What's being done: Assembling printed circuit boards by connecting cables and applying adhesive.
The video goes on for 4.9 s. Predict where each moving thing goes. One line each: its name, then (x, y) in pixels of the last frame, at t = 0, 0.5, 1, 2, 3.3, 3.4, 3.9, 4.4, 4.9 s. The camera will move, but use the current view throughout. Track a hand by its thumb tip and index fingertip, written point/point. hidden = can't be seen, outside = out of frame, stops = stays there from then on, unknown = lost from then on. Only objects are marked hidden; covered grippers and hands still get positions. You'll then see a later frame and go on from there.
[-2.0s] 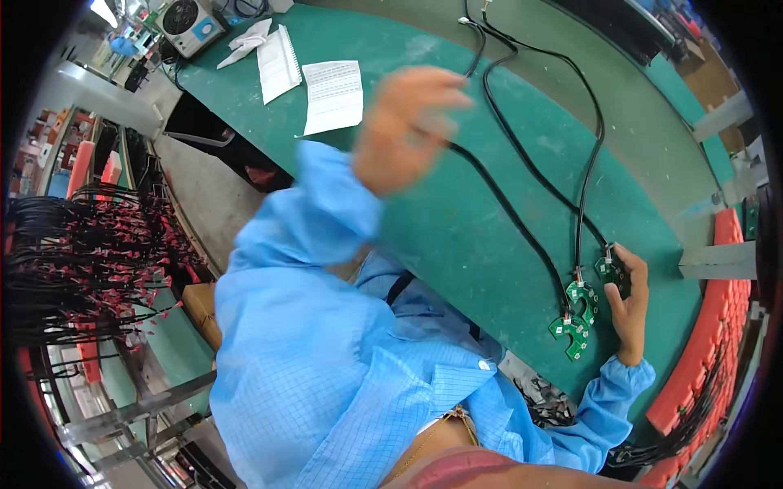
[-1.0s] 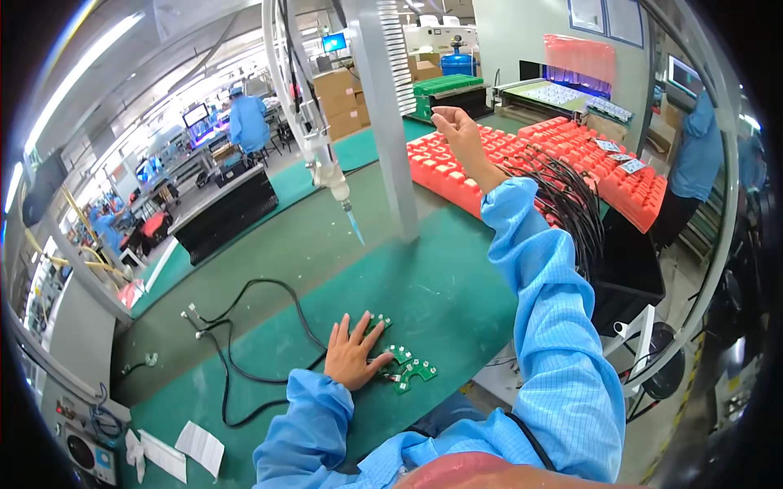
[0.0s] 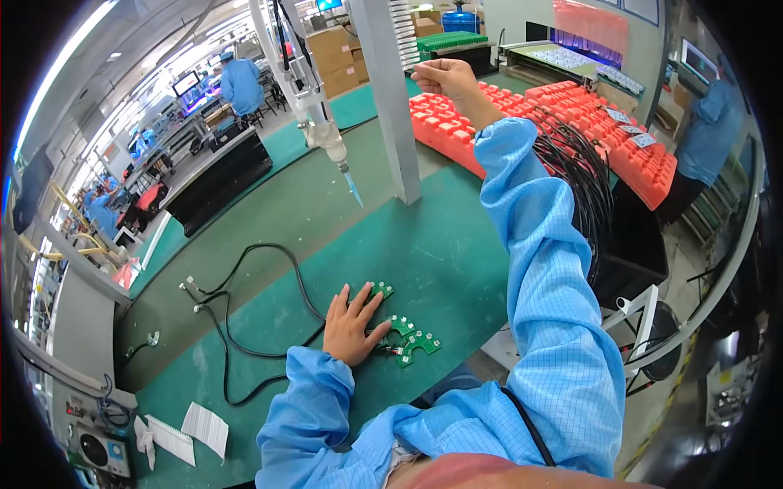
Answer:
green circuit board with black cable: (382, 291) (382, 291) (382, 291) (371, 287) (362, 294) (361, 295) (364, 290) (350, 284) (350, 284)
green circuit board with black cable: (399, 325) (399, 325) (399, 325) (399, 325) (399, 325) (399, 325) (399, 325) (379, 300) (371, 302)
small white adhesive strip: hidden hidden hidden hidden (366, 287) (365, 287) (363, 287) (349, 282) (349, 282)
small white adhesive strip: hidden hidden hidden hidden hidden hidden hidden (376, 276) (373, 296)
right hand: (414, 65)/(414, 67) (422, 62)/(419, 64) (419, 59)/(437, 39) (425, 123)/(446, 82) (369, 274)/(354, 247) (368, 274)/(353, 248) (376, 257)/(354, 243) (379, 262)/(373, 243) (373, 286)/(362, 266)

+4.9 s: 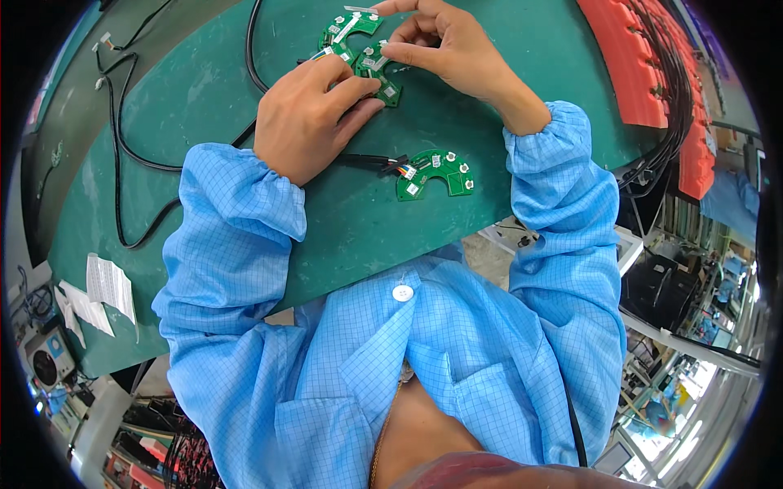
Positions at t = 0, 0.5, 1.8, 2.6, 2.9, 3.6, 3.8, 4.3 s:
green circuit board with black cable: (345, 31) (345, 31) (345, 31) (345, 31) (345, 31) (345, 31) (345, 31) (375, 93)
green circuit board with black cable: (376, 71) hidden (412, 95) (412, 95) (412, 95) (412, 95) (391, 55) (411, 100)
green circuit board with black cable: (434, 169) (434, 169) (434, 169) (427, 132) (427, 133) (425, 131) (430, 131) (429, 89)
small white adhesive strip: (380, 62) (379, 66) (395, 90) (395, 90) (395, 90) (395, 90) hidden hidden
small white adhesive strip: (360, 10) (357, 13) (449, 9) (427, 126) (427, 126) (429, 123) (436, 126) hidden
right hand: (387, 47)/(376, 12) (387, 48)/(378, 12) (470, 9)/(470, 7) (441, 117)/(446, 112) (439, 118)/(448, 110) (454, 103)/(460, 88) (463, 148)/(473, 127) (416, 170)/(420, 111)

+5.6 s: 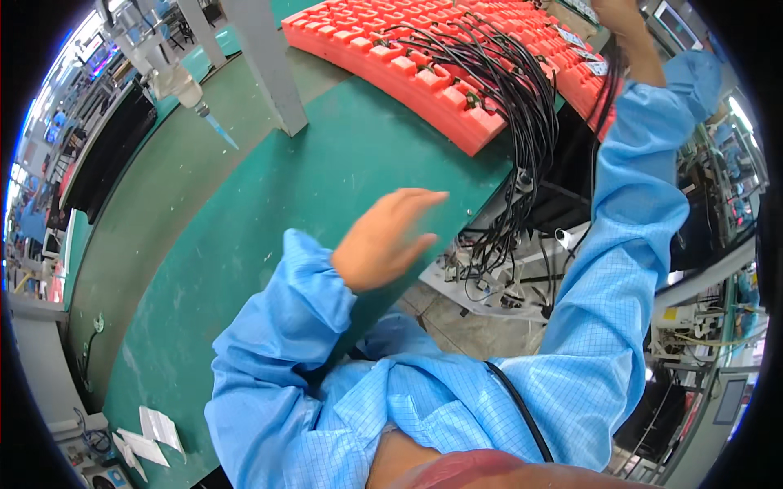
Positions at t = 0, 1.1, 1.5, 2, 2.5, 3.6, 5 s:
left hand: (428, 240)/(442, 194) (391, 237)/(396, 225) stops
right hand: outside outside (385, 24)/(399, 19) outside (407, 6)/outside outside (435, 12)/(446, 14)

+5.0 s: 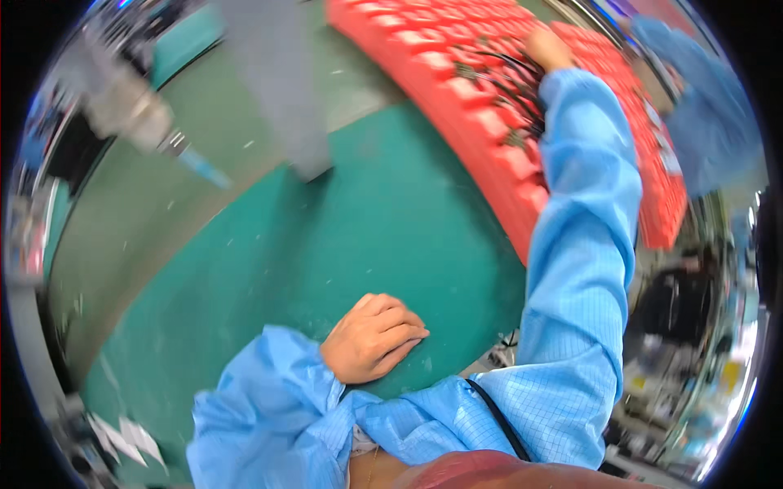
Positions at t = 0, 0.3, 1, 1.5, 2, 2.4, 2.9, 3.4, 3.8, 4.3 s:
green circuit board with black cable: hidden (78, 290) (78, 290) (98, 261) (128, 226) (236, 249) (235, 297) (242, 343) (227, 350) (258, 397)
green circuit board with black cable: hidden hidden (56, 384) (56, 384) (56, 384) (56, 384) (56, 384) (62, 335) (71, 299) (262, 326)
left hand: (411, 336)/(422, 326) (434, 329)/(434, 322) (312, 333)/(318, 310) (64, 285)/(64, 270) (125, 253)/(119, 219) (238, 296)/(228, 239) (201, 319)/(201, 266) (90, 281)/(84, 280) (73, 279)/(68, 270) (284, 294)/(291, 267)
right hand: (524, 38)/(534, 44) (552, 23)/(552, 8) (264, 361)/(239, 361) (228, 354)/(220, 353) (215, 353)/(207, 353) (213, 372)/(204, 370) (239, 332)/(198, 303) (268, 348)/(229, 329) (248, 353)/(197, 340) (282, 410)/(241, 399)

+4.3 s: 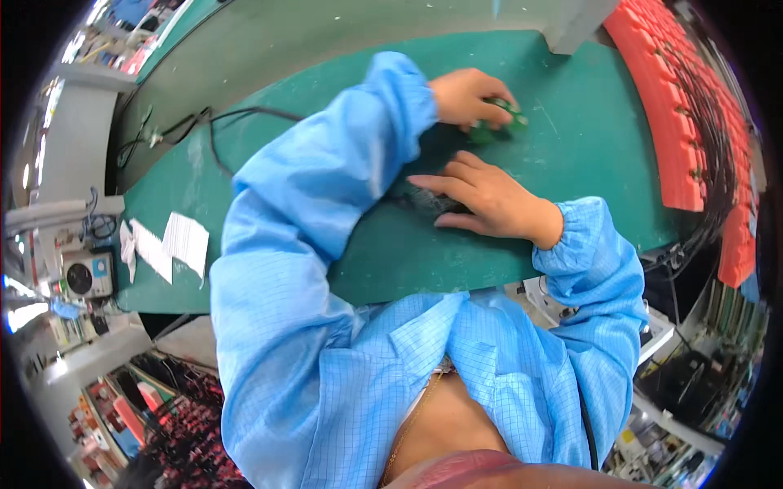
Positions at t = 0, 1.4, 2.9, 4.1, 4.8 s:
green circuit board with black cable: (428, 200) (460, 198) (473, 188) stops
green circuit board with black cable: (502, 119) (479, 156) (474, 143) stops
green circuit board with black cable: hidden (117, 126) (520, 47) (459, 110) (477, 118)
left hand: (500, 121)/(508, 107) (149, 124)/(135, 127) (513, 62)/(520, 52) (205, 76)/(208, 64) (160, 8)/(166, 11)
right hand: (443, 227)/(416, 191) (486, 183)/(483, 173) (505, 79)/(515, 42) (500, 109)/(467, 95) (488, 105)/(468, 88)

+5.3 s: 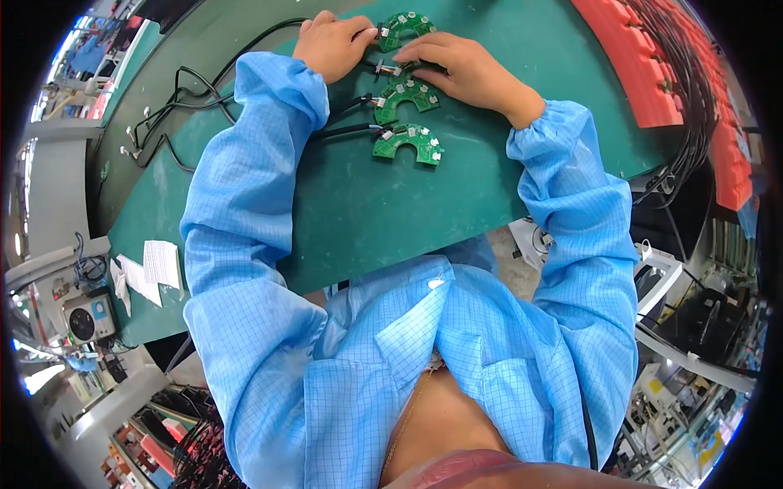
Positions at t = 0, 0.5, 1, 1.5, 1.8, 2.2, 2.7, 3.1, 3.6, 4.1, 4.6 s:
green circuit board with black cable: (406, 95) (395, 112) (386, 115) stops
green circuit board with black cable: (404, 27) (386, 28) (382, 30) (382, 30) (382, 30) hidden hidden hidden hidden hidden hidden
white printed label sheet: (161, 263) (161, 263) (161, 263) (232, 229) (359, 242) (383, 219) (377, 216) (376, 212) (376, 219) (390, 282) (390, 281)
left hand: (373, 33)/(367, 34) (345, 60)/(344, 39) (179, 199)/(160, 181) (193, 230)/(190, 215) (357, 194)/(363, 170) (376, 167)/(374, 141) (372, 167)/(370, 148) (372, 163)/(368, 148) (372, 175)/(369, 162) (398, 240)/(395, 227) (401, 240)/(397, 225)
right hand: (417, 73)/(399, 57) (421, 135)/(407, 114) (432, 114)/(414, 100) (395, 102)/(373, 95) (411, 107)/(378, 73) (401, 166)/(371, 129) (395, 168)/(377, 134) (396, 162)/(385, 141) (405, 143)/(400, 135) (390, 148)/(393, 142) (391, 151)/(396, 144)

